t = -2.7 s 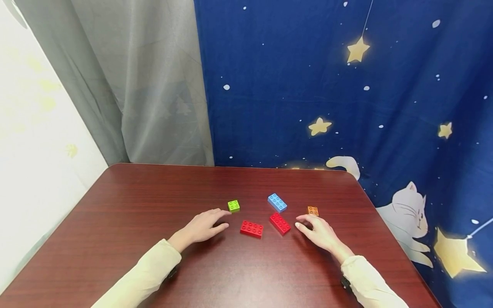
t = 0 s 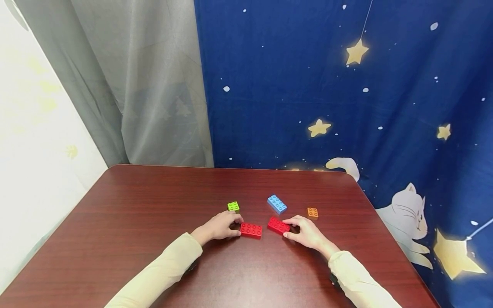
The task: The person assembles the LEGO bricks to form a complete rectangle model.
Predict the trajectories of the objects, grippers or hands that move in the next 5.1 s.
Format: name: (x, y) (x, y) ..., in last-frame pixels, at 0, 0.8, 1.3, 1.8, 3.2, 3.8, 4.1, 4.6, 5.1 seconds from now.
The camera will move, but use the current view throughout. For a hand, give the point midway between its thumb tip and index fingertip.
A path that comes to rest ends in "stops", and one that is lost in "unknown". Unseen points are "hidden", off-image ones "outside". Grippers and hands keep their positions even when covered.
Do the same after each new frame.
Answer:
right hand: (279, 230) (280, 231) (278, 232) (277, 230) (276, 228) (277, 228) (276, 228) (279, 220) (279, 211)

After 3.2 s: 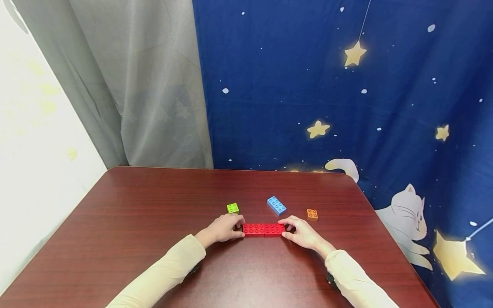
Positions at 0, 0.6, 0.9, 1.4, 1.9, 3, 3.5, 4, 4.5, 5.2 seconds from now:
blue 2x4 LEGO brick: (277, 205) (277, 205) (277, 205) (277, 205) (277, 205) (276, 205) (276, 206) (278, 210) (281, 213) (281, 215)
right hand: (276, 230) (276, 230) (276, 229) (279, 221) (279, 213) (276, 210) (277, 211) (280, 213) (283, 215) (284, 217)

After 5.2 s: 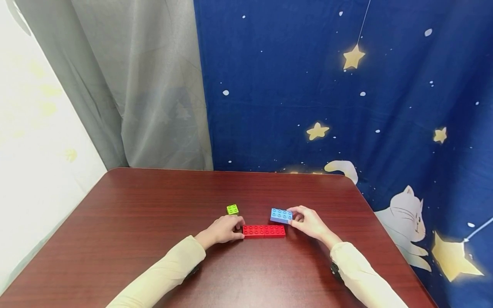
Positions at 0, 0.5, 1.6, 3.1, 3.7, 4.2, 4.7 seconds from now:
blue 2x4 LEGO brick: (281, 216) (279, 221) (268, 228) stops
left hand: (239, 233) (239, 233) (239, 234) (249, 227) (255, 229) stops
right hand: (284, 218) (282, 223) (270, 230) stops

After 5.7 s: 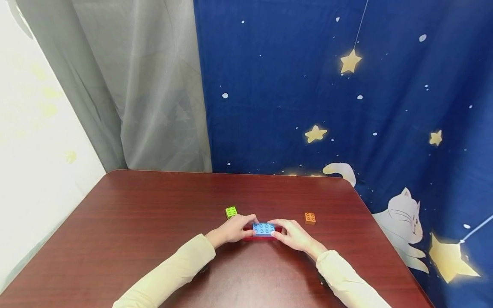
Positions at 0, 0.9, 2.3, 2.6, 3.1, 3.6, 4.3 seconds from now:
right hand: (265, 230) (265, 229) (266, 230) (266, 230) (268, 229) (268, 231) (279, 219)

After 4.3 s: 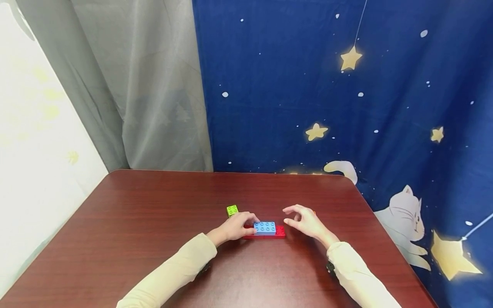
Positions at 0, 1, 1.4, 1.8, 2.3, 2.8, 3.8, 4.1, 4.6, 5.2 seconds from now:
orange 2x2 LEGO brick: (311, 216) (311, 216) (311, 216) (311, 216) (311, 216) (308, 220) (295, 226) (292, 225) (286, 224) (281, 227)
right hand: (280, 218) (306, 213) (306, 215) (306, 217) (306, 218) (303, 222) (289, 229) (285, 228) (279, 227) (274, 230)

